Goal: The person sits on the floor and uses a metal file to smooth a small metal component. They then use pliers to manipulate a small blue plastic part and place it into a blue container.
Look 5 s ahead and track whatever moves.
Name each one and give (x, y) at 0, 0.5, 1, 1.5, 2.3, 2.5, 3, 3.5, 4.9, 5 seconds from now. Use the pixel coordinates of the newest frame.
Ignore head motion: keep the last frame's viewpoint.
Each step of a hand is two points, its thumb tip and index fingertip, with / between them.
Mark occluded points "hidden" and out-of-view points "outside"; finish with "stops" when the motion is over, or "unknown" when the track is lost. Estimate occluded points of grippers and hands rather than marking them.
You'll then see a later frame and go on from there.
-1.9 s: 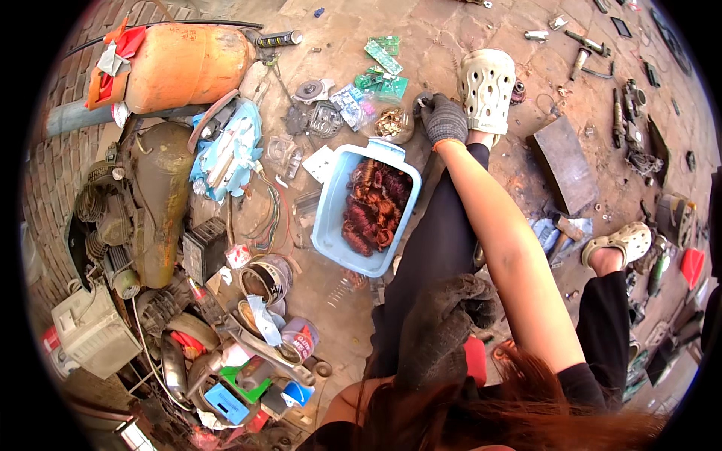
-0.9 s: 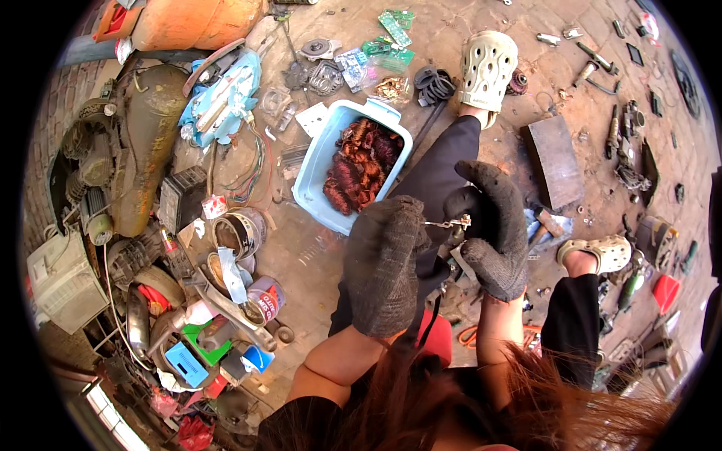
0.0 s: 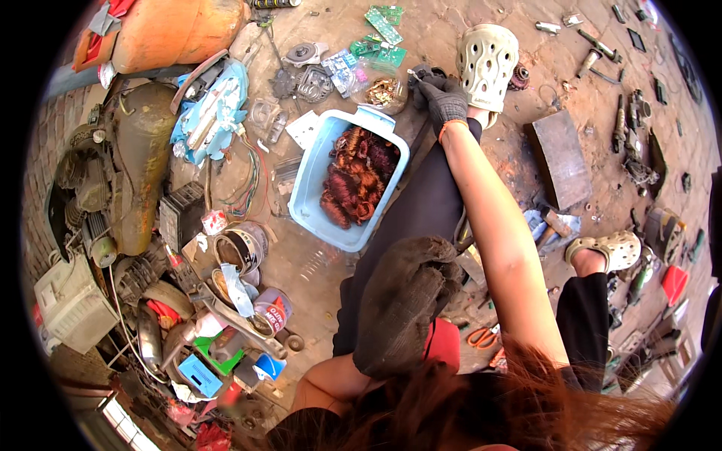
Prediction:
small bent silver metal strip: (414, 74) (418, 77) (408, 83) (416, 82) (472, 237) (472, 343) outside outside outside outside
left hand: (436, 279)/(443, 251) (448, 281)/(457, 256) (446, 288)/(457, 259) (442, 290)/(453, 261) (444, 282)/(436, 242) (465, 362)/(462, 341) outside outside outside outside
right hand: (420, 84)/(420, 85) (419, 86)/(423, 82) (414, 90)/(413, 89) (414, 91)/(413, 89) (488, 249)/(493, 238) (487, 343)/(494, 344) outside outside outside outside

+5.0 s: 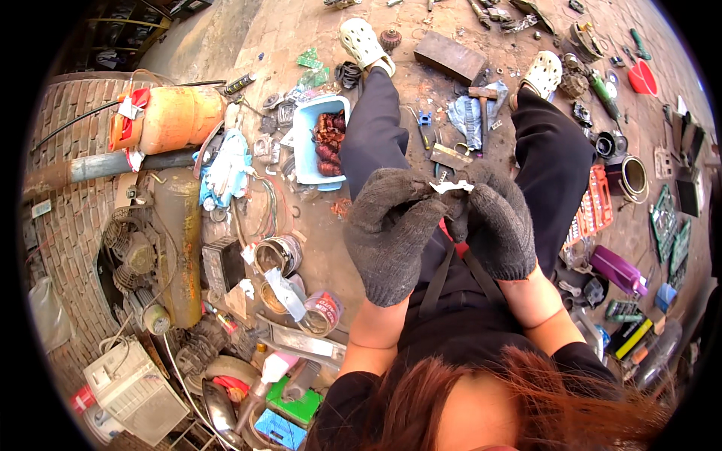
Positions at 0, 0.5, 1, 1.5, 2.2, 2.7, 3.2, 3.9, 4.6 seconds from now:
small bent silver metal strip: (451, 187) (449, 199) (450, 202) (453, 202) (459, 217) (440, 241) (444, 243) stops
left hand: (440, 210)/(417, 190) (446, 217)/(427, 200) (447, 220)/(426, 204) (451, 222)/(432, 206) (458, 234)/(436, 212) (417, 210)/(430, 211) (417, 209)/(433, 211) (426, 213)/(433, 212) (426, 213)/(429, 199)
right hand: (478, 187)/(458, 186) (455, 217)/(446, 239) (456, 229)/(447, 249) (458, 233)/(448, 252) (454, 234)/(446, 245) (448, 270)/(450, 260) (448, 272)/(448, 258) (449, 269)/(441, 255) (447, 266)/(442, 251)

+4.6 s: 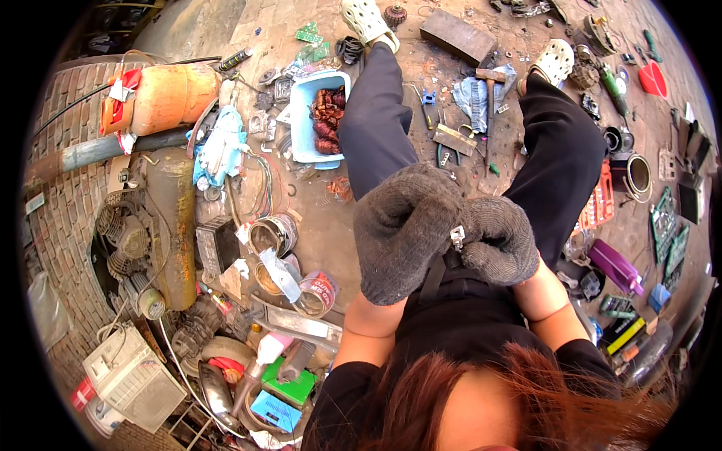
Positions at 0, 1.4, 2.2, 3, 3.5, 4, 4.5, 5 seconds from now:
small bent silver metal strip: (458, 237) (464, 136) (467, 150) (498, 155) (531, 162) (536, 159) (522, 159) (509, 153)
flat rectangular metal file plate: (455, 140) (455, 140) (448, 152) (501, 126) (515, 157) (524, 141) (466, 143) (486, 162)
left hand: (440, 209)/(443, 192) (441, 134)/(431, 106) (436, 152)/(425, 153) (463, 145)/(458, 123) (458, 191)/(444, 130) (510, 191)/(492, 133) (463, 146)/(462, 128) (489, 163)/(489, 139)
right hand: (455, 262)/(450, 245) (471, 135)/(463, 139) (469, 155)/(469, 156) (506, 159)/(499, 156) (531, 170)/(519, 162) (540, 171)/(526, 159) (528, 168)/(506, 158) (519, 161)/(522, 152)

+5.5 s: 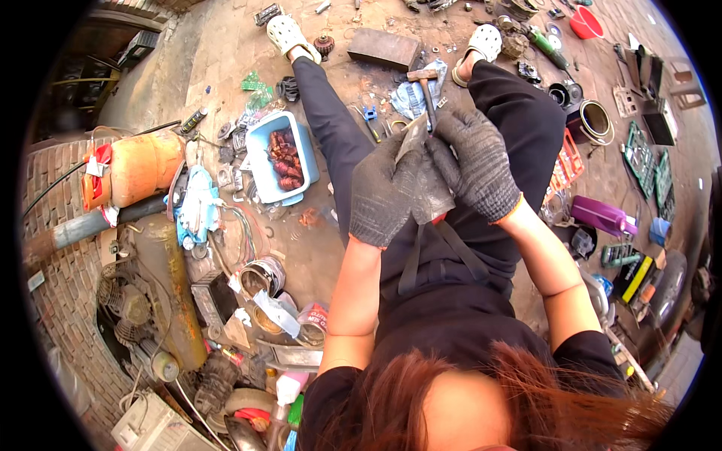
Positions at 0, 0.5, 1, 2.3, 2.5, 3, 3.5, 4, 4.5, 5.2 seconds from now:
flat rectangular metal file plate: (423, 169) (416, 161) (415, 160) (456, 150) (446, 151) (440, 146) (440, 151) (429, 156) (427, 160) (423, 159)
left hand: (413, 152)/(409, 131) (408, 149)/(408, 132) (403, 144)/(398, 126) (450, 124)/(444, 114) (438, 128)/(436, 117) (432, 120)/(431, 114) (426, 144)/(429, 130) (419, 140)/(415, 125) stops
right hand: (437, 142)/(440, 131) (431, 139)/(438, 130) (424, 137)/(430, 124) (464, 128)/(469, 121) (453, 118)/(458, 109) (448, 120)/(453, 108) (450, 118)/(454, 110) (438, 131)/(443, 117) (434, 137)/(437, 124) (432, 144)/(434, 129)

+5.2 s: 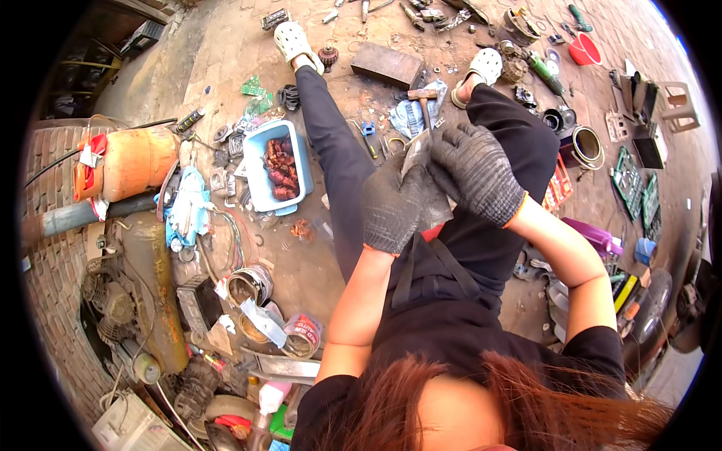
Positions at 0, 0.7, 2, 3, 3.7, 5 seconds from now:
small bent silver metal strip: hidden hidden hidden (448, 145) (463, 189) (450, 227)
flat rectangular metal file plate: (425, 180) (432, 180) (421, 177) (411, 160) (424, 122) (410, 115)
left hand: (419, 165)/(415, 150) (422, 163)/(418, 147) (413, 162)/(411, 150) (405, 157)/(404, 141) (423, 138)/(413, 110) (415, 135)/(393, 109)
right hand: (435, 166)/(437, 152) (443, 167)/(447, 155) (432, 155)/(432, 138) (450, 154)/(448, 146) (466, 182)/(469, 215) (437, 225)/(442, 239)

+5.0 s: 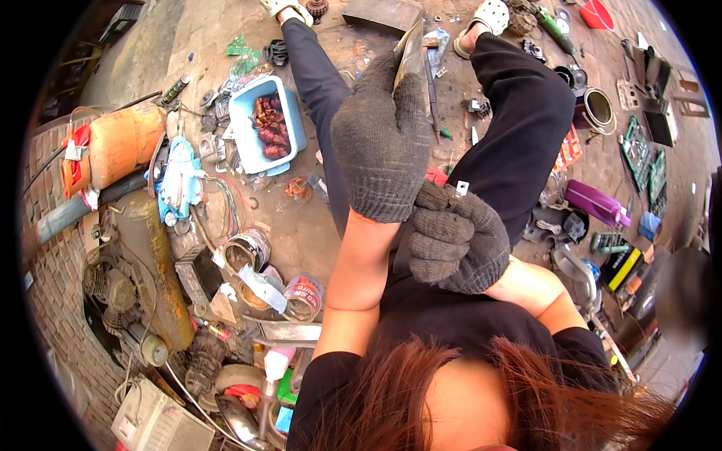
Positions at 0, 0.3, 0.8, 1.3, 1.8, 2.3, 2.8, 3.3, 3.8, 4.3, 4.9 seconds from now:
small bent silver metal strip: (461, 189) (463, 192) (464, 201) (460, 197) (431, 226) (437, 250) (438, 261) (440, 254) (435, 244) (433, 237) (429, 242)
flat rectangular metal file plate: (411, 56) (411, 55) (412, 58) (410, 62) (411, 67) (447, 75) (452, 76) (454, 77) (446, 75) (442, 73) (440, 74)
left hand: (418, 79)/(389, 50) (418, 78)/(389, 52) (418, 80)/(387, 54) (415, 82)/(387, 55) (414, 85)/(400, 61) (442, 94)/(430, 60) (431, 102)/(415, 67) (439, 105)/(423, 67) (451, 98)/(431, 58) (450, 96)/(428, 55) (449, 107)/(425, 62)
right hand: (445, 186)/(452, 203) (450, 187)/(451, 204) (450, 193)/(452, 212) (446, 192)/(448, 208) (420, 256)/(403, 264) (422, 273)/(413, 285) (420, 283)/(410, 290) (422, 278)/(412, 291) (423, 272)/(413, 286) (424, 265)/(411, 269) (418, 266)/(410, 276)

